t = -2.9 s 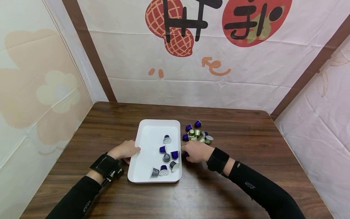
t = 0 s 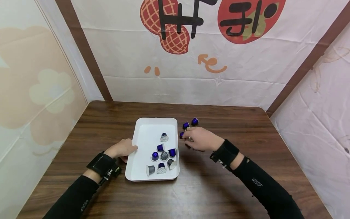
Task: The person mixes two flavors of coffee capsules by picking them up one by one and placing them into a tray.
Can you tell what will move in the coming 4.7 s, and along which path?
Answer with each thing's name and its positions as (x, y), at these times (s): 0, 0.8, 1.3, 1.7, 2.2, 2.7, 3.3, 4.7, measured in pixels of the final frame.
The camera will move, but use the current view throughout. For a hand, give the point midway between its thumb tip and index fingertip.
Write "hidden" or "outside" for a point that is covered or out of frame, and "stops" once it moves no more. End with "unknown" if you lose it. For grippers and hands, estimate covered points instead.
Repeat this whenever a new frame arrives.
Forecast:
gray coffee capsule: hidden (204, 147) (205, 152) (205, 151) (192, 147) (170, 147) (155, 143) (141, 137)
right hand: (177, 141) (195, 150) (195, 154) (195, 153) (183, 149) (161, 149) (147, 144) (181, 133)

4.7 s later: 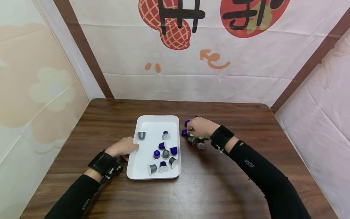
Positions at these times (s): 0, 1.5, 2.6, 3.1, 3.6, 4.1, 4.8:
blue coffee capsule: (201, 145) (202, 151) (178, 144) (170, 144) (165, 138) (159, 133) (150, 122)
right hand: (182, 131) (192, 152) (168, 146) (161, 145) (157, 138) (151, 134) (172, 121)

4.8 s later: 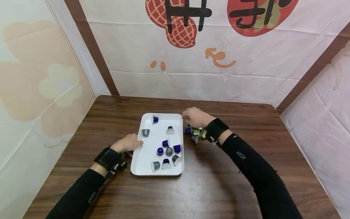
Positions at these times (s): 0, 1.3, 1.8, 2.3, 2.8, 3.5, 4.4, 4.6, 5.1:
green coffee capsule: hidden (213, 135) (213, 133) (205, 130) (188, 128) (166, 129) (159, 134) stops
right hand: (177, 119) (203, 138) (204, 135) (195, 132) (179, 130) (159, 132) (183, 125) (191, 126) (195, 134)

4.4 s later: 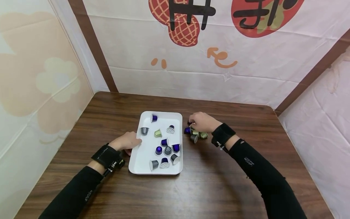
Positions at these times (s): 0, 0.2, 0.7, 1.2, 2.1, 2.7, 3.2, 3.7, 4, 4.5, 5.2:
green coffee capsule: (204, 136) (204, 136) (204, 136) (203, 137) (201, 134) (187, 125) (177, 122) (177, 128) stops
right hand: (183, 124) (191, 126) (195, 134) (194, 139) (193, 135) (177, 127) (167, 124) (167, 124) (178, 122) (197, 125) (197, 131)

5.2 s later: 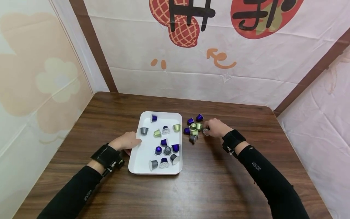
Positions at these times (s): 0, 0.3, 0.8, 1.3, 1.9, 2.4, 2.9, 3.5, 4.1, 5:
blue coffee capsule: (206, 131) (207, 132) (204, 127) (187, 127) (175, 134) (171, 136) stops
gray coffee capsule: (193, 139) (193, 139) (193, 139) (193, 139) (193, 139) (193, 139) (193, 139) (193, 143) (191, 139) (176, 121)
right hand: (197, 131) (197, 132) (194, 128) (177, 128) (165, 135) (181, 131) (186, 137) (184, 143) (182, 140) (166, 122)

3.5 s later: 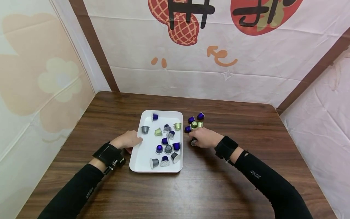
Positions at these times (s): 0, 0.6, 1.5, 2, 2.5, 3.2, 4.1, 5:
gray coffee capsule: (194, 142) (192, 137) (176, 120) (169, 119) stops
green coffee capsule: (200, 125) (200, 125) hidden hidden hidden (201, 126) (196, 126) (163, 136)
right hand: (185, 142) (182, 139) (167, 121) (167, 120) (186, 121) (192, 128) (187, 127) (152, 138)

